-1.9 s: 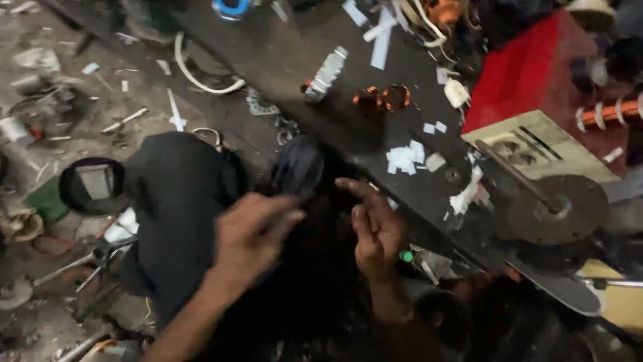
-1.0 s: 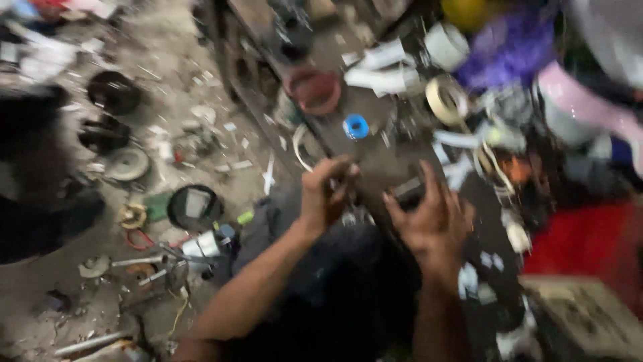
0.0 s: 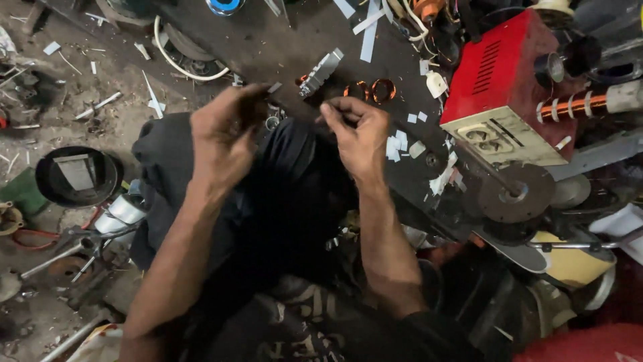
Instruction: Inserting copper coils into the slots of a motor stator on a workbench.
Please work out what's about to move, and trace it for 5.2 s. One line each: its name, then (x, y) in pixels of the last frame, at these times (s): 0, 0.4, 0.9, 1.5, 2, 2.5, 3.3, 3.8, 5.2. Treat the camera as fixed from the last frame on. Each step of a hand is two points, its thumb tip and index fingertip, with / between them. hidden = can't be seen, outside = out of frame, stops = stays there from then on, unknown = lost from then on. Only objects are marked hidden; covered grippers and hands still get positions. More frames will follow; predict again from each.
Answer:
thin metal file: (267, 90) (305, 105) (303, 112) stops
left hand: (267, 105)/(274, 95) (294, 121)/(299, 106) (290, 122)/(301, 107) (297, 121)/(299, 106) (297, 122)/(304, 112) (298, 124)/(304, 109) (297, 124)/(303, 111) (300, 120)/(302, 110) (298, 127)/(305, 110)
right hand: (323, 106)/(324, 108) (326, 119)/(325, 113) (313, 97)/(315, 97) (319, 98)/(318, 98) (317, 101)/(319, 102) (323, 107)/(322, 105) (321, 99)/(318, 98) (323, 98)/(319, 96) (319, 119)/(320, 115)

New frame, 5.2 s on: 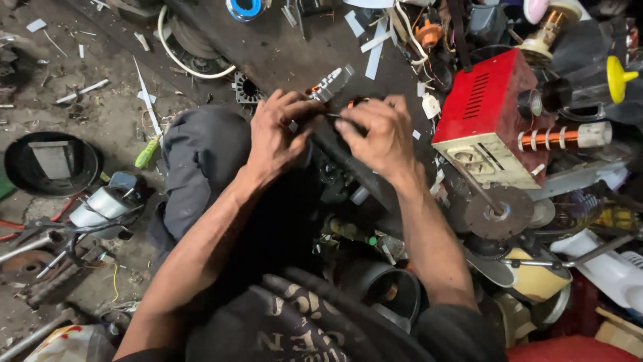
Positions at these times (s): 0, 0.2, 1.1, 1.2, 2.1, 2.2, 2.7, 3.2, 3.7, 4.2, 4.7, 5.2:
right hand: (339, 122)/(340, 118) (335, 122)/(335, 121) (341, 103)/(340, 103) (339, 111)/(340, 108) (342, 111)/(341, 109) (338, 127)/(337, 126) (335, 129)/(336, 130) (337, 122)/(335, 125) (337, 112)/(340, 111) (336, 118)/(335, 120) (338, 113)/(335, 116) (333, 121)/(329, 115)

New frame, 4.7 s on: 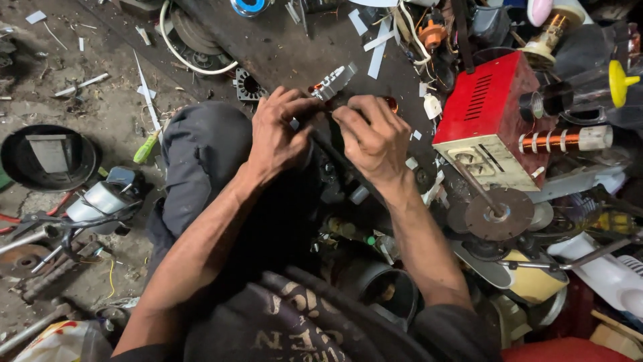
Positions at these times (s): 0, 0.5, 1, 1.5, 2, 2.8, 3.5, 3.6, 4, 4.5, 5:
thin metal file: (325, 112) (327, 112) (324, 111) (324, 110) (323, 109) (315, 105) (310, 100) (310, 99) (305, 95) (298, 83) (322, 101)
left hand: (317, 121)/(325, 110) (323, 113)/(324, 109) (318, 117)/(326, 107) (309, 119)/(319, 110) (312, 115)/(318, 111) (316, 106)/(308, 105) (314, 103)/(307, 105) (314, 102)/(306, 104) (308, 101)/(302, 102) (283, 80)/(289, 88) (310, 100)/(311, 98)
right hand: (342, 111)/(338, 114) (336, 119)/(332, 113) (330, 112)/(336, 107) (329, 115)/(335, 111) (336, 109)/(333, 108) (327, 101)/(330, 102) (326, 99)/(329, 100) (326, 99)/(329, 101) (326, 97)/(330, 100) (324, 96)/(329, 97) (319, 96)/(334, 89)

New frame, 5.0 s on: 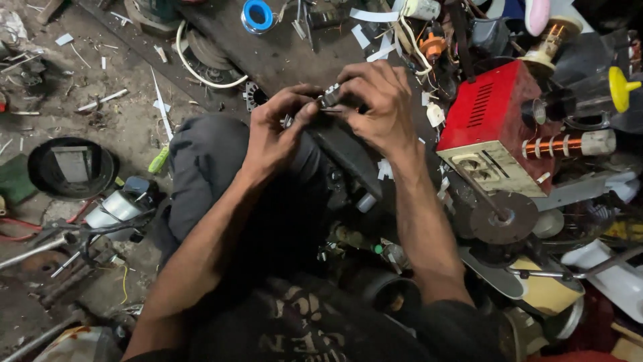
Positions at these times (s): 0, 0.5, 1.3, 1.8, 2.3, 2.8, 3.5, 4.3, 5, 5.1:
thin metal file: (327, 111) (285, 76) (293, 57) (279, 48) stops
copper wire coil: hidden hidden (371, 109) (371, 109) (371, 109) (371, 118) (370, 129) (374, 130) (364, 135) (363, 132)
metal motor stator: (333, 96) (333, 96) (333, 96) (332, 79) (332, 86) (323, 84) stops
left hand: (315, 110)/(316, 108) (278, 81)/(281, 84) (297, 54)/(305, 40) (338, 75)/(332, 47) (339, 84)/(348, 72) (358, 121)/(394, 97) (355, 118)/(364, 101) (358, 135)/(364, 103) (358, 147)/(360, 138) (356, 145)/(358, 139)
right hand: (325, 106)/(339, 99) (330, 120)/(345, 104) (397, 117)/(405, 108) (382, 92)/(378, 77) (384, 100)/(374, 97) (412, 119)/(398, 94) (419, 139)/(428, 121) (368, 143)/(404, 101) (363, 149)/(396, 101) (364, 146)/(395, 101)

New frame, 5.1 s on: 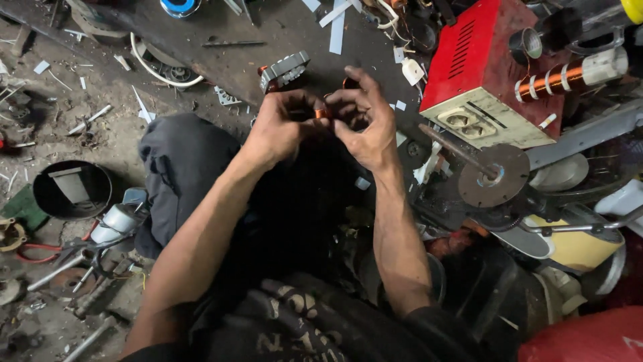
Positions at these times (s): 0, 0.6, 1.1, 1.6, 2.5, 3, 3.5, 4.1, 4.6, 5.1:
left hand: (323, 127)/(322, 121) (329, 119)/(322, 118) (325, 118)/(325, 119) (296, 132)/(303, 119) (308, 124)/(306, 129) (307, 117)/(308, 118) (313, 123)/(316, 121) (307, 116)/(302, 99) (316, 122)/(312, 90) (314, 123)/(306, 89)
right hand: (335, 126)/(351, 69) (336, 121)/(326, 105) (340, 108)/(336, 105) (323, 113)/(323, 105) (343, 109)/(341, 108) (345, 124)/(342, 115) (336, 114)/(338, 111) (335, 124)/(332, 126) (359, 109)/(373, 89) (323, 113)/(331, 100)

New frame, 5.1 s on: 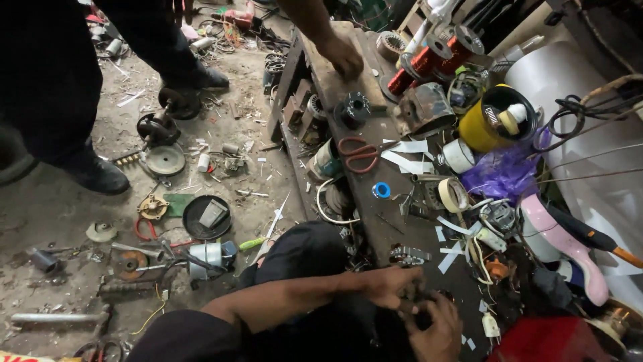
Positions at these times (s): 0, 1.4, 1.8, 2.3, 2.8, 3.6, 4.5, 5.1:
copper wire coil: hidden (420, 316) (417, 311) (414, 313) (406, 309) hidden hidden hidden
left hand: (410, 312)/(417, 290) (394, 309)/(395, 308) (410, 306)/(409, 316) (410, 300)/(403, 311) (395, 307)/(388, 307) (398, 291)/(391, 298) (393, 289)/(397, 294) (401, 295)/(408, 303)
right hand: (406, 316)/(418, 311) (415, 322)/(422, 324) (413, 318)/(415, 323) (405, 318)/(411, 327) (397, 316)/(400, 315) (396, 322)/(399, 312) (407, 320)/(408, 309) (410, 320)/(411, 313)

